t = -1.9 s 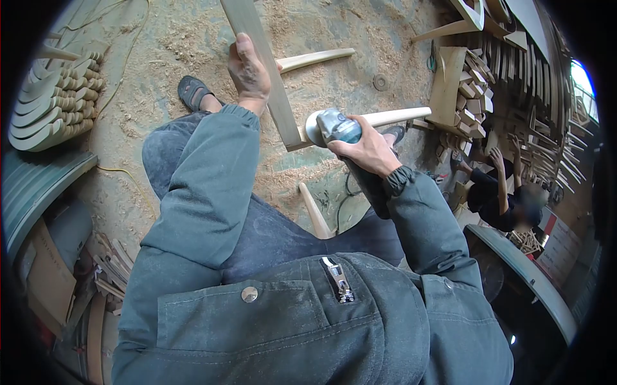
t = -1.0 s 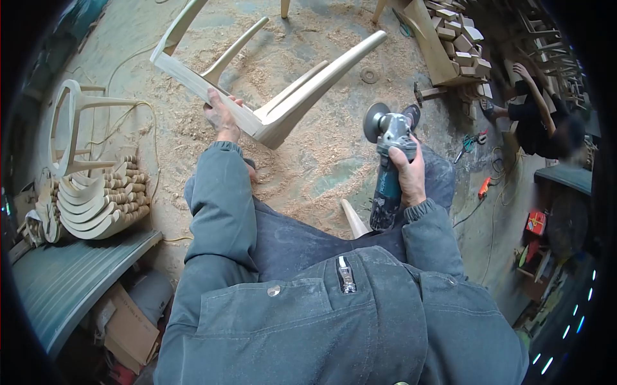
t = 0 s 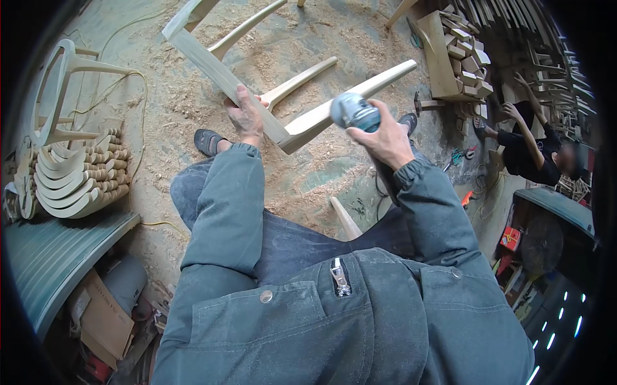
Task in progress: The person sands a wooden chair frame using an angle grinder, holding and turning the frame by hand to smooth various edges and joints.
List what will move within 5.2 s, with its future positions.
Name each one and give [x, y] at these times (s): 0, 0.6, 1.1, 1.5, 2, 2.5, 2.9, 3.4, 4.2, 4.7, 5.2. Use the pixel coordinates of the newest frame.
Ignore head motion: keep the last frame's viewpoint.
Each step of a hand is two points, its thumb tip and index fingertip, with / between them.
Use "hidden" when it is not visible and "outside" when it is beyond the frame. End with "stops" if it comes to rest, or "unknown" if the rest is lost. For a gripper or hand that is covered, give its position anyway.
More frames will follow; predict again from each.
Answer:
pale wooden chair frame: [266, 114] [265, 114] [267, 117] [266, 109] [268, 109] [257, 101] [258, 114] [285, 149] [272, 127] [266, 122] [263, 119]
teal angle grinder with sanding disc: [366, 127] [333, 133] [346, 131] [335, 146] [366, 134] [422, 132] [494, 178] [519, 202] [315, 29] [285, 63] [276, 63]
left hand: [239, 86]/[239, 89] [242, 90]/[240, 93] [242, 89]/[241, 93] [237, 83]/[237, 88] [237, 82]/[235, 86] [232, 73]/[235, 78] [233, 82]/[245, 92] [274, 131]/[276, 133] [223, 82]/[240, 81] [223, 76]/[236, 78] [221, 72]/[236, 73]
right hand: [351, 132]/[373, 104] [316, 140]/[332, 110] [336, 140]/[351, 108] [326, 162]/[342, 125] [356, 144]/[376, 112] [431, 115]/[443, 105] [530, 179]/[513, 157] [545, 210]/[536, 184] [304, 49]/[323, 7] [274, 82]/[294, 46] [265, 84]/[282, 46]

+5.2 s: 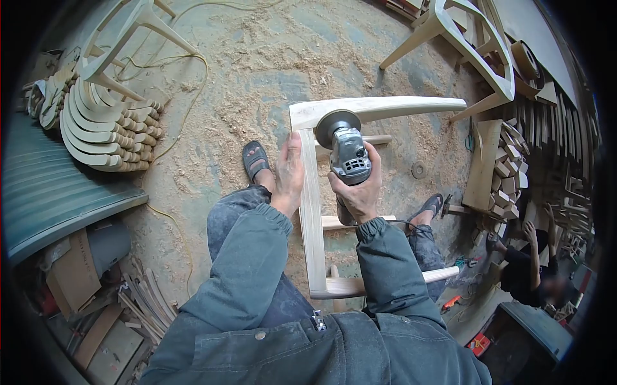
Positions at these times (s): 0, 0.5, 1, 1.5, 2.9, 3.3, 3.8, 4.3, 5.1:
pale wooden chair frame: [310, 200] [308, 196] [308, 198] [293, 177] stops
teal angle grinder with sanding disc: [349, 158] [351, 154] [379, 152] [342, 124] [328, 111] [326, 107] [332, 111] [340, 111] [328, 108]
left hand: [291, 135]/[303, 135] [290, 130]/[302, 132] [292, 132]/[298, 128] [276, 100]/[286, 105] stops
right hand: [330, 175]/[362, 141] [333, 172]/[364, 136] [361, 169]/[393, 138] [334, 147]/[350, 104] [326, 136]/[334, 94] [324, 132]/[332, 90] [325, 134]/[339, 94] [331, 134]/[348, 96] [322, 130]/[336, 89]

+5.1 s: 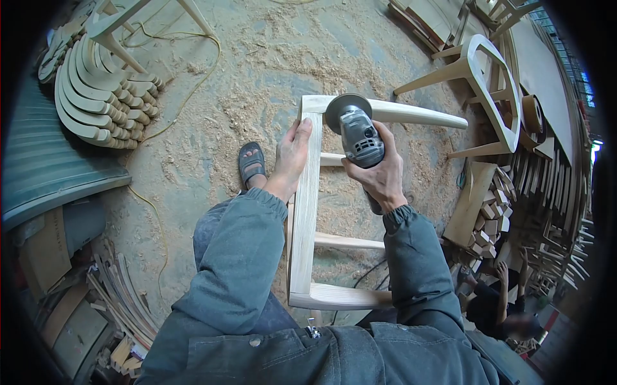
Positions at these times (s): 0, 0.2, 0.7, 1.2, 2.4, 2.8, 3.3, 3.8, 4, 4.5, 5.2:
teal angle grinder with sanding disc: [361, 140] [366, 136] [365, 137] [360, 142] [358, 142] [364, 146] [374, 149] [353, 143] [351, 142] [359, 144] [359, 136]
right hand: [348, 162]/[372, 122] [350, 158]/[377, 123] [350, 158]/[376, 122] [348, 161]/[374, 125] [345, 161]/[372, 126] [351, 166]/[379, 133] [357, 166]/[386, 138] [347, 165]/[366, 128] [347, 166]/[362, 128] [356, 167]/[369, 128] [353, 161]/[369, 121]

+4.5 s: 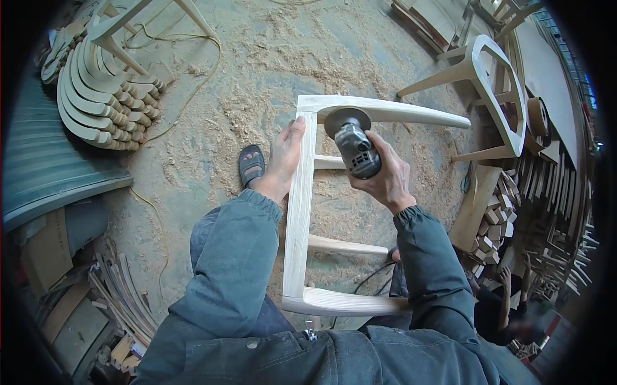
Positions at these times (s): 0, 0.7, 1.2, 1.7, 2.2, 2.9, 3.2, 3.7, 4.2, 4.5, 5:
teal angle grinder with sanding disc: [357, 149] [356, 141] [352, 142] [351, 142] [362, 142] [354, 141] [358, 139] [349, 144] [363, 153] [350, 145] [524, 234]
left hand: [301, 119]/[309, 124] [299, 117]/[308, 121] [300, 120]/[308, 122] [299, 120]/[308, 122] [301, 120]/[308, 123] [299, 116]/[309, 123] [298, 116]/[308, 123] [299, 116]/[310, 122] [299, 116]/[309, 123] [297, 115]/[308, 121] [306, 134]/[313, 140]
right hand: [353, 174]/[367, 133] [350, 167]/[367, 125] [345, 168]/[364, 125] [344, 167]/[364, 126] [353, 167]/[375, 127] [343, 166]/[365, 124] [346, 163]/[369, 123] [346, 168]/[361, 128] [359, 175]/[375, 138] [352, 168]/[362, 129] [502, 246]/[542, 232]

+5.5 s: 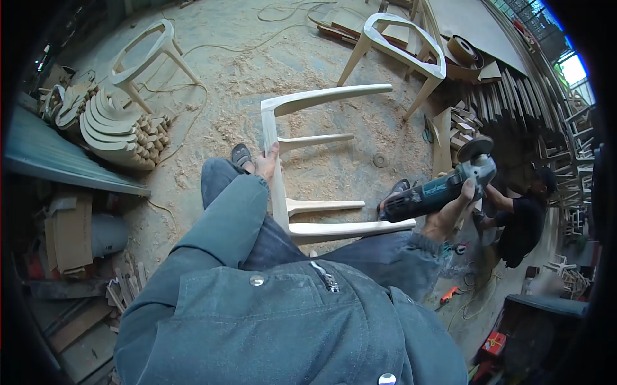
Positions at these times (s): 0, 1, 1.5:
pale wooden chair frame: [277, 173] [285, 165] [327, 163]
teal angle grinder with sanding disc: [443, 188] [381, 188] [380, 185]
left hand: [276, 142]/[277, 153] [321, 79]/[304, 64] [355, 96]/[346, 93]
right hand: [469, 182]/[469, 171] [408, 179]/[383, 171] [403, 178]/[383, 170]

